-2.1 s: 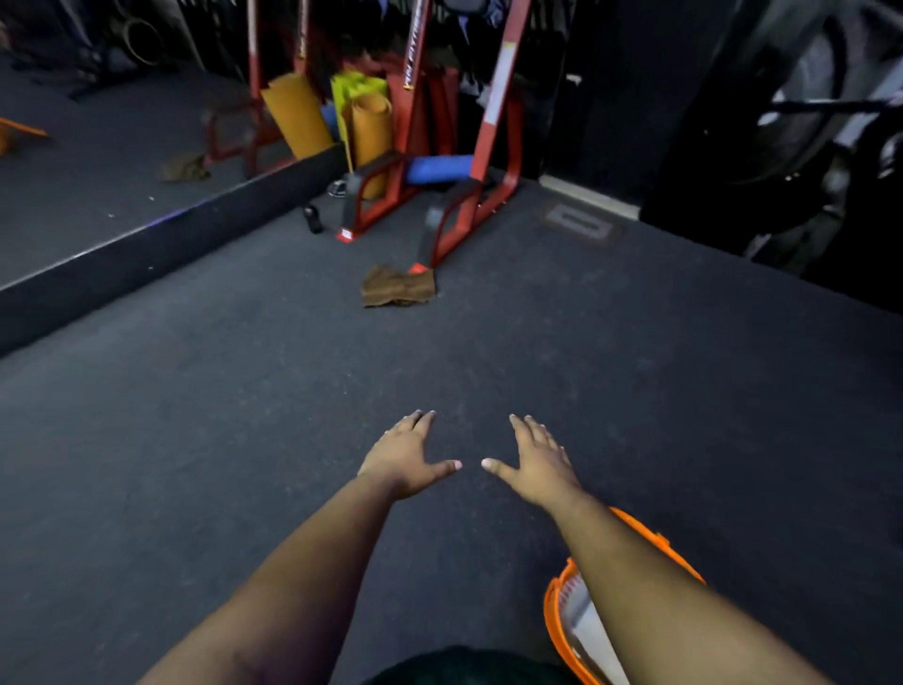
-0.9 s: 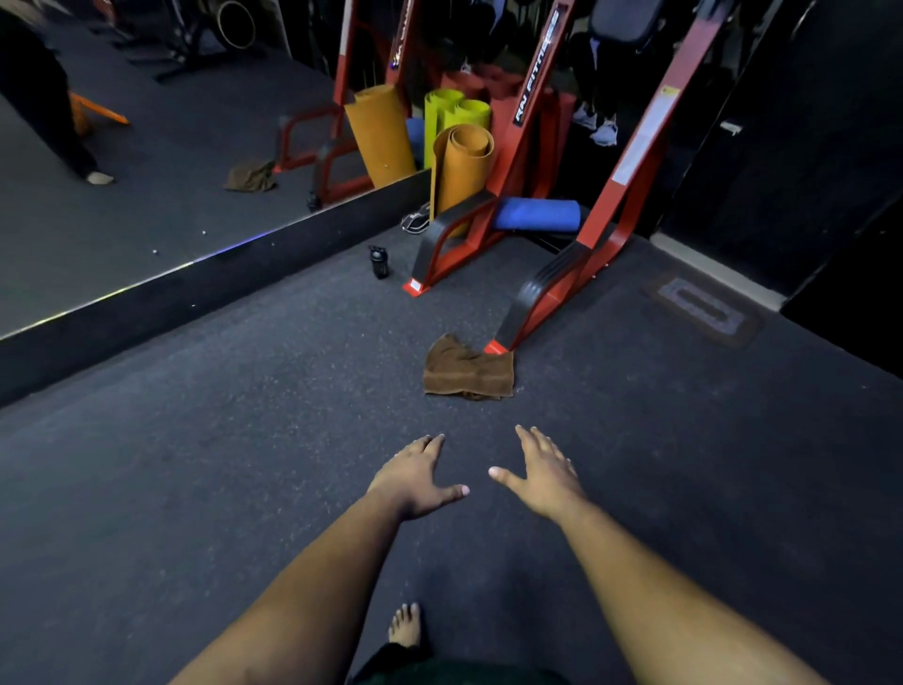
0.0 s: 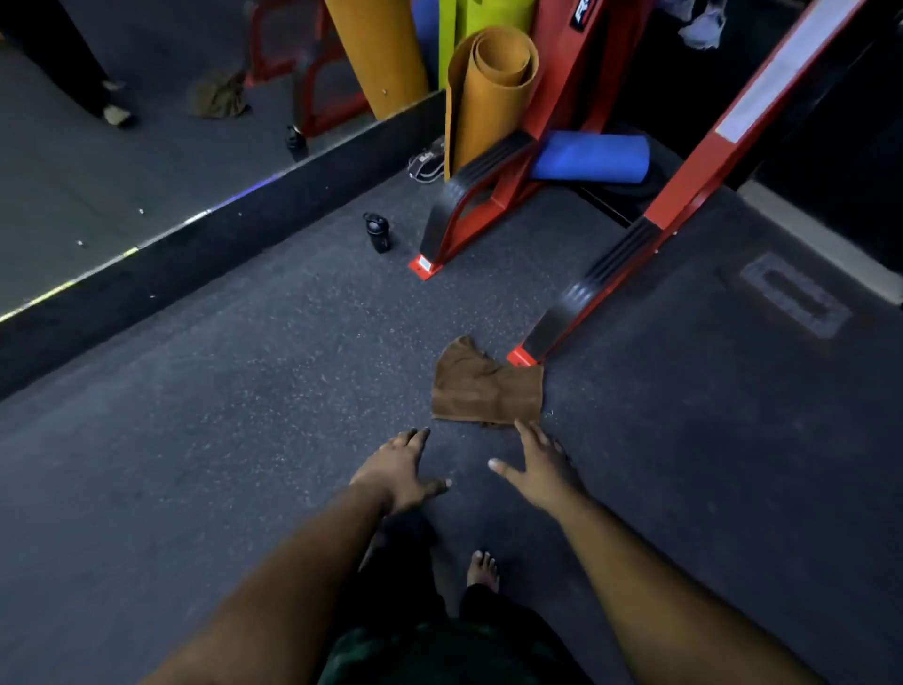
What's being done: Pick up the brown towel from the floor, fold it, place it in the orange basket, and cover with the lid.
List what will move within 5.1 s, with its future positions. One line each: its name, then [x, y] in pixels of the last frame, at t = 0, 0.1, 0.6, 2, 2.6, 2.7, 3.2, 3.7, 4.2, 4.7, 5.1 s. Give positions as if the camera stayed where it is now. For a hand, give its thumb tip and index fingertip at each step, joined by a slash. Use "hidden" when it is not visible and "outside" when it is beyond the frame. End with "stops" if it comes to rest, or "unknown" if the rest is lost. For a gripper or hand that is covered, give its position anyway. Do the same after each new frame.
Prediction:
brown towel: [484, 388] [484, 388] [484, 388] [491, 336] [448, 655] outside outside hidden hidden hidden hidden
left hand: [453, 473]/[424, 418] [450, 446]/[425, 400] [451, 407]/[438, 384] [471, 335]/[483, 296] [439, 629]/[533, 601] outside outside unknown
right hand: [491, 453]/[520, 414] [487, 433]/[515, 401] [469, 399]/[488, 390] [511, 352]/[515, 363] outside outside outside unknown

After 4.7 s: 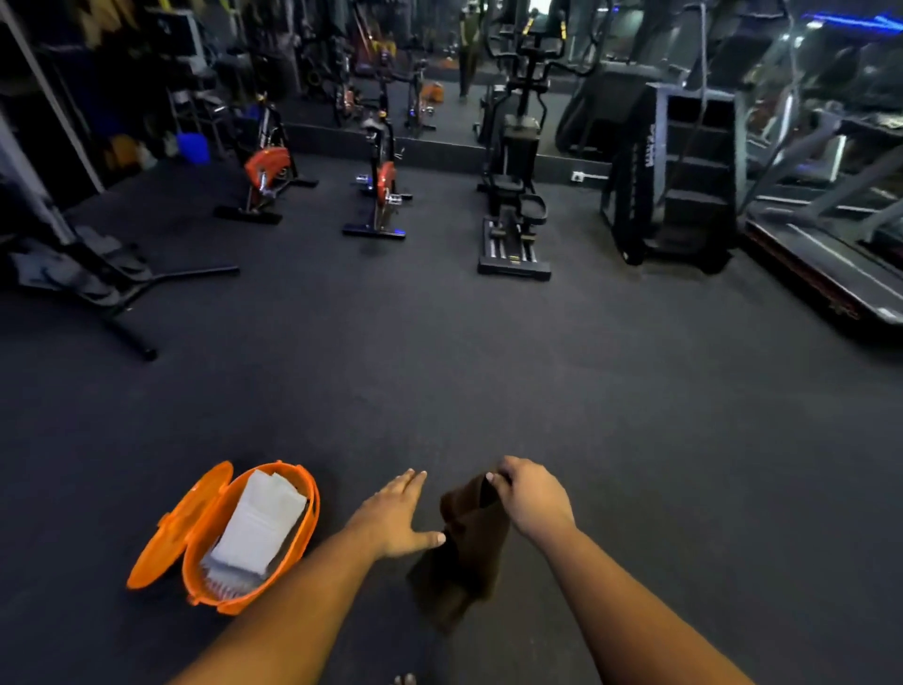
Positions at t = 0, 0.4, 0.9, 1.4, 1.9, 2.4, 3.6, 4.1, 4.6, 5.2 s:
brown towel: [463, 551] [455, 431] [449, 425] [465, 481] [440, 500] [427, 468] [465, 459] [483, 482] [435, 463] [422, 461]
left hand: [445, 534]/[422, 462] [425, 439]/[392, 392] [411, 450]/[341, 437] [432, 464]/[381, 465] [369, 457]/[380, 441] [297, 582]/[291, 565] [357, 468]/[371, 465] [414, 422]/[393, 402] [356, 420]/[353, 410] [326, 395]/[333, 375]
right hand: [491, 472]/[500, 485] [444, 389]/[455, 398] [416, 377]/[425, 380] [416, 433]/[418, 434] [425, 409]/[414, 416] [405, 327]/[397, 335] [402, 359]/[422, 374] [396, 405]/[400, 413] [418, 419]/[392, 404] [411, 378]/[397, 380]

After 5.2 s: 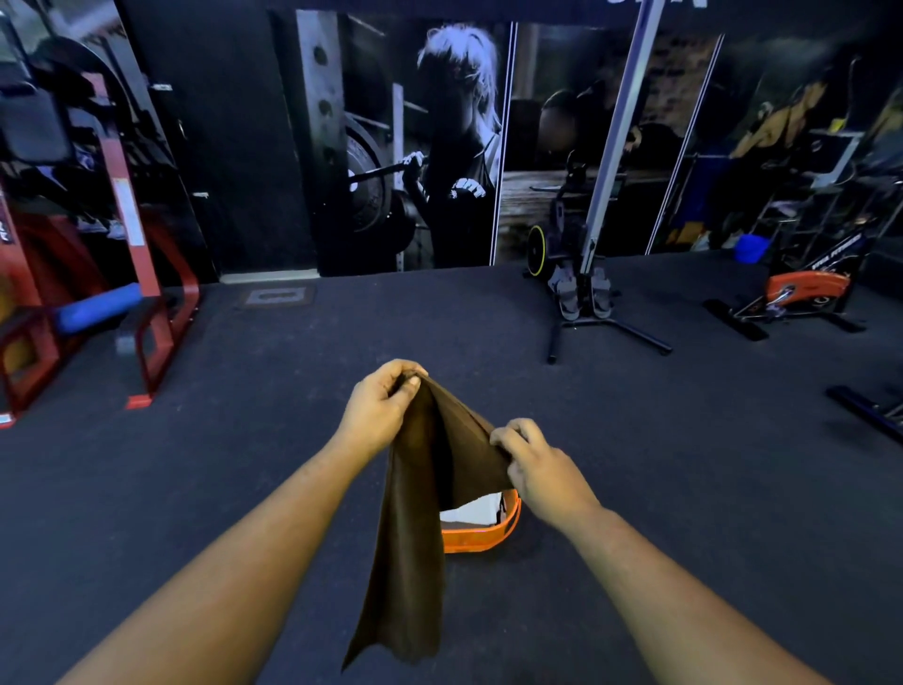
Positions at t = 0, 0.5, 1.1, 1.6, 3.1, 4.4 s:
brown towel: [423, 501] [436, 486] [467, 472] [470, 466] [474, 508] [473, 451]
left hand: [413, 382]/[427, 376] [381, 369]/[386, 369] [403, 363]/[412, 366] [407, 327]/[420, 324] [420, 417]/[429, 417] [413, 368]/[389, 358]
right hand: [514, 463]/[495, 447] [522, 423]/[527, 419] [549, 368]/[550, 362] [539, 356]/[553, 336] [510, 421]/[511, 422] [544, 401]/[561, 377]

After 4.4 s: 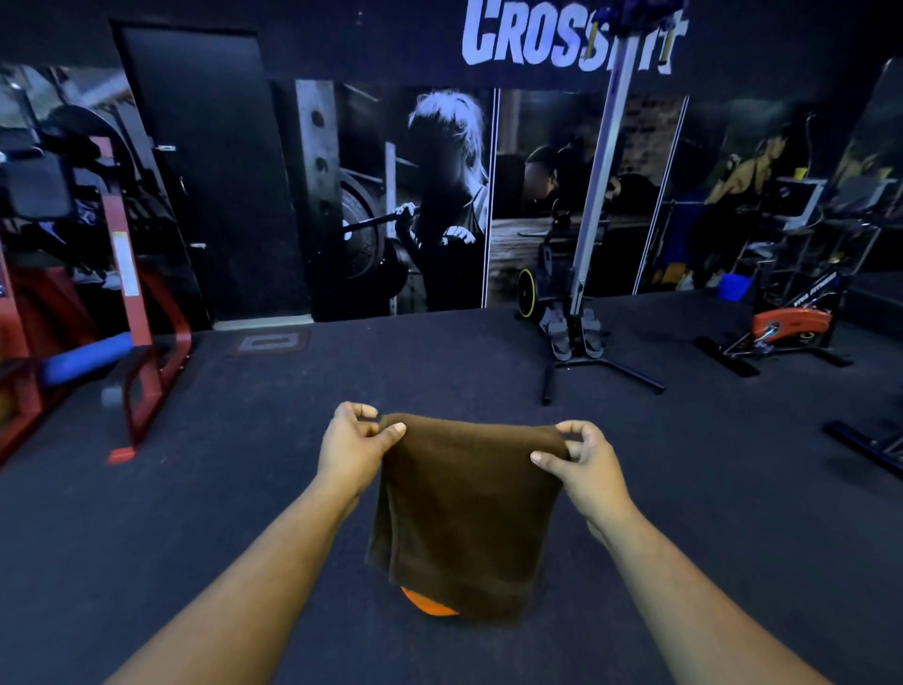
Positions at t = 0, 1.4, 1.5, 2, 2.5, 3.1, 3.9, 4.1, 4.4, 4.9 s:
brown towel: [463, 511] [477, 527] [494, 536] [485, 568] [509, 549] [472, 453] [468, 503] [466, 522] [457, 528] [455, 535]
left hand: [401, 424]/[376, 414] [423, 441]/[430, 440] [443, 524]/[442, 514] [425, 492]/[396, 480] [457, 531]/[451, 472] [430, 394]/[433, 400] [443, 494]/[437, 498] [441, 509]/[433, 519] [430, 528]/[422, 526] [453, 551]/[443, 527]
right hand: [535, 456]/[551, 429] [531, 465]/[529, 455] [538, 454]/[533, 449] [550, 516]/[568, 496] [572, 532]/[568, 483] [513, 428]/[515, 423] [498, 497]/[501, 487] [494, 517]/[500, 507] [484, 526]/[494, 510] [455, 546]/[461, 525]

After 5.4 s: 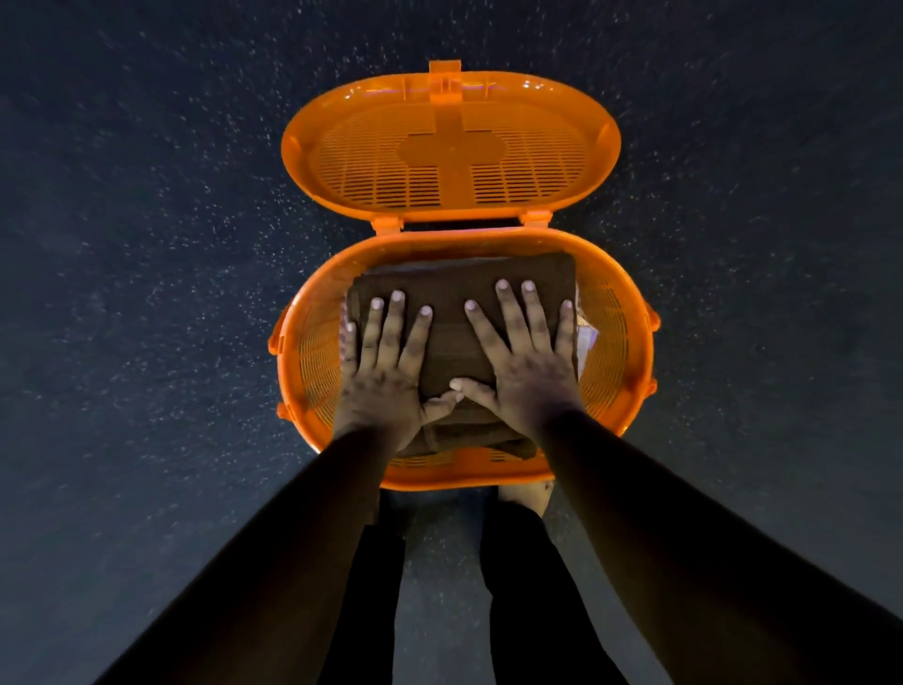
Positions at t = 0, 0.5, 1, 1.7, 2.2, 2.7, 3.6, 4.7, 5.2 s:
brown towel: [457, 350] [457, 350] [447, 372] [447, 372] [447, 372] [447, 372] [447, 372] hidden hidden
orange basket with hinged lid: [464, 359] [464, 359] [464, 359] [467, 372] [459, 377] [450, 379] [455, 370] [476, 377] [474, 349]
left hand: [455, 391]/[419, 308] [457, 389]/[418, 305] [365, 245]/[341, 239] [353, 195]/[352, 210] [266, 130]/[240, 118] [287, 166]/[283, 191] [287, 116]/[262, 94] [418, 561]/[433, 455] [475, 474]/[458, 388]
right hand: [458, 379]/[478, 303] [459, 375]/[480, 297] [450, 250]/[475, 207] [421, 166]/[435, 167] outside [453, 74]/[466, 135] outside [508, 571]/[495, 593] [493, 515]/[476, 516]

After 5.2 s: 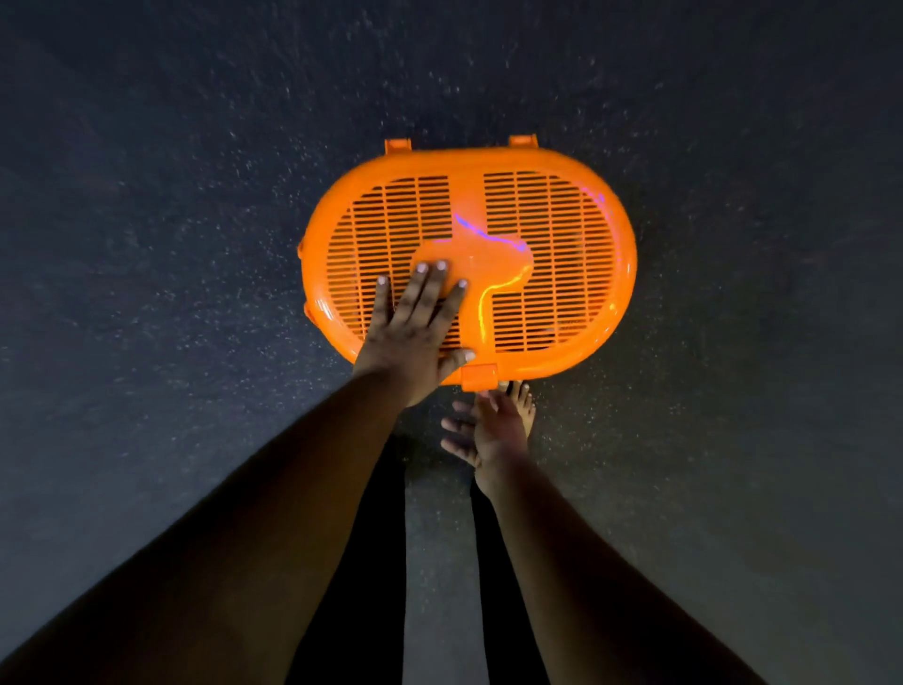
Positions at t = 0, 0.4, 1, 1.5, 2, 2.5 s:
orange basket with hinged lid: [468, 266] [463, 265] [463, 263] [465, 260] [466, 265] [451, 238]
left hand: [469, 352]/[456, 281] [468, 347]/[453, 278] [487, 340]/[471, 262] [463, 333]/[439, 258] [397, 274]/[331, 227] [361, 226]/[275, 197]
right hand: [484, 393]/[471, 395] [476, 376]/[464, 379] [476, 379]/[464, 375] [501, 337]/[526, 311] [531, 262]/[603, 215] [521, 204]/[600, 144]

